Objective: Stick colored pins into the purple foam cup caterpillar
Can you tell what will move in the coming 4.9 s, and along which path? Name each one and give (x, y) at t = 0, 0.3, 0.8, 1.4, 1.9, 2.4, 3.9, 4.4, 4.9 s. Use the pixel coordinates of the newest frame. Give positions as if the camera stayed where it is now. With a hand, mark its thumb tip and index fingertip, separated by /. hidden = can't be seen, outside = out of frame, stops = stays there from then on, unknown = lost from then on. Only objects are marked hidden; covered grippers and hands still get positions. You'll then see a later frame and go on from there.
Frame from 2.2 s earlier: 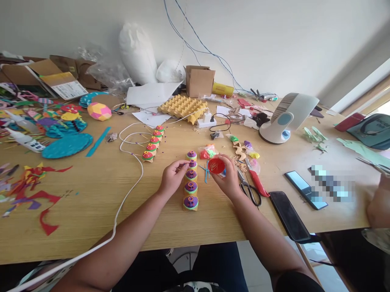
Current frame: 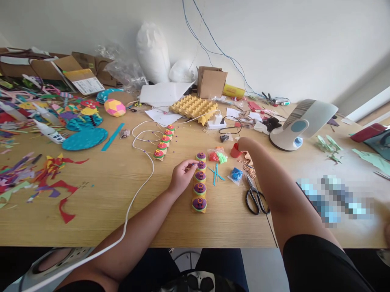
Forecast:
left hand: (197, 165)/(198, 163) (196, 164)/(198, 162) (198, 166)/(198, 160) (198, 165)/(199, 164) (203, 172)/(204, 167) (203, 175)/(204, 174) (251, 157)/(255, 157) (206, 167)/(206, 162) (195, 163)/(195, 169)
right hand: (237, 151)/(238, 148) (245, 144)/(244, 144) (219, 163)/(216, 157) (215, 167)/(213, 168) (214, 168)/(212, 170) (206, 173)/(208, 176) unknown

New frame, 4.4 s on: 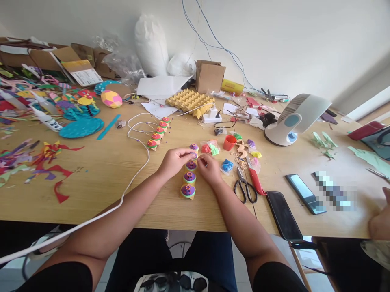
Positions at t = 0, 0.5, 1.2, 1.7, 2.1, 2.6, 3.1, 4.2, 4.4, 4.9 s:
left hand: (195, 155)/(197, 152) (185, 151)/(186, 158) (189, 156)/(189, 153) (193, 160)/(195, 160) (193, 160)/(194, 165) (192, 159)/(194, 164) (194, 164)/(196, 158) (193, 166)/(194, 167) (188, 159)/(188, 159) (186, 155)/(190, 154)
right hand: (198, 160)/(197, 162) (204, 159)/(203, 162) (203, 155)/(202, 155) (192, 164)/(191, 158) (194, 163)/(192, 162) (194, 163)/(193, 163) (196, 160)/(195, 166) (193, 163)/(194, 168) (195, 162)/(196, 166) (203, 158)/(202, 164)

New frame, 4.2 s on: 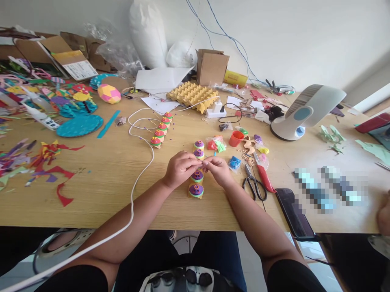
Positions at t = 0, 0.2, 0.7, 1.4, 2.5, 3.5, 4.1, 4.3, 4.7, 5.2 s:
left hand: (202, 165)/(202, 165) (196, 157)/(195, 158) (194, 153)/(197, 152) (201, 162)/(200, 162) (197, 157)/(196, 158) stops
right hand: (202, 162)/(202, 167) (204, 161)/(203, 165) (212, 156)/(211, 162) (210, 159)/(208, 165) (208, 158)/(206, 163) (202, 160)/(202, 164) stops

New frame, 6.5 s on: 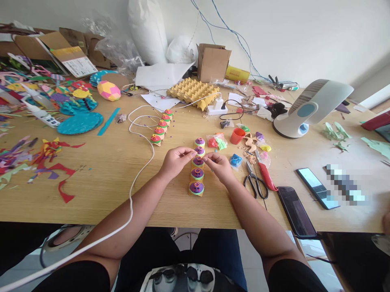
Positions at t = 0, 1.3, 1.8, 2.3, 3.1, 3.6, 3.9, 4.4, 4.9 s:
purple foam cup caterpillar: (198, 165) (198, 165) (198, 165) (199, 170) (198, 175) (200, 181) stops
thin pin with blue bead head: (200, 156) (198, 154) (187, 147) stops
left hand: (196, 153)/(196, 153) (200, 157)/(200, 155) (190, 147)/(187, 148) (193, 151)/(188, 152) (193, 150)/(189, 151) (192, 149)/(190, 150) stops
right hand: (202, 158)/(202, 160) (201, 158)/(202, 161) (210, 160)/(204, 157) (210, 163)/(203, 162) (211, 165)/(202, 156) (211, 159)/(209, 153) (206, 159)/(206, 149) (205, 158)/(203, 150) (204, 158)/(202, 151)

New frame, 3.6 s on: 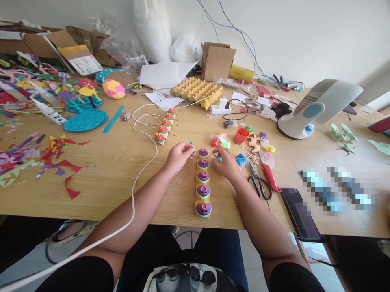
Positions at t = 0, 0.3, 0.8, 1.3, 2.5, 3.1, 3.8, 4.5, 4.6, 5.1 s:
right hand: (215, 159)/(212, 153) (209, 158)/(209, 148) stops

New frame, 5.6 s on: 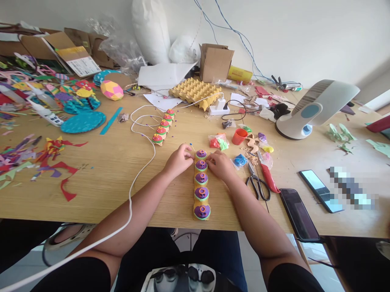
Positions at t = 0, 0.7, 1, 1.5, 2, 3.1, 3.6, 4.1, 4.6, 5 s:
left hand: (190, 160)/(191, 151) (187, 155)/(188, 149) (189, 154)/(193, 149) (189, 154)/(188, 155) (184, 154)/(184, 154) (201, 159)/(199, 162) (194, 147)/(197, 154) (198, 152)/(198, 154) stops
right hand: (208, 161)/(207, 163) (208, 159)/(207, 161) (209, 159)/(207, 159) (208, 159)/(207, 159) (208, 159)/(208, 160) (201, 159)/(201, 155) (212, 151)/(212, 153) (212, 151)/(213, 152) (209, 153)/(209, 156) (204, 156)/(205, 158)

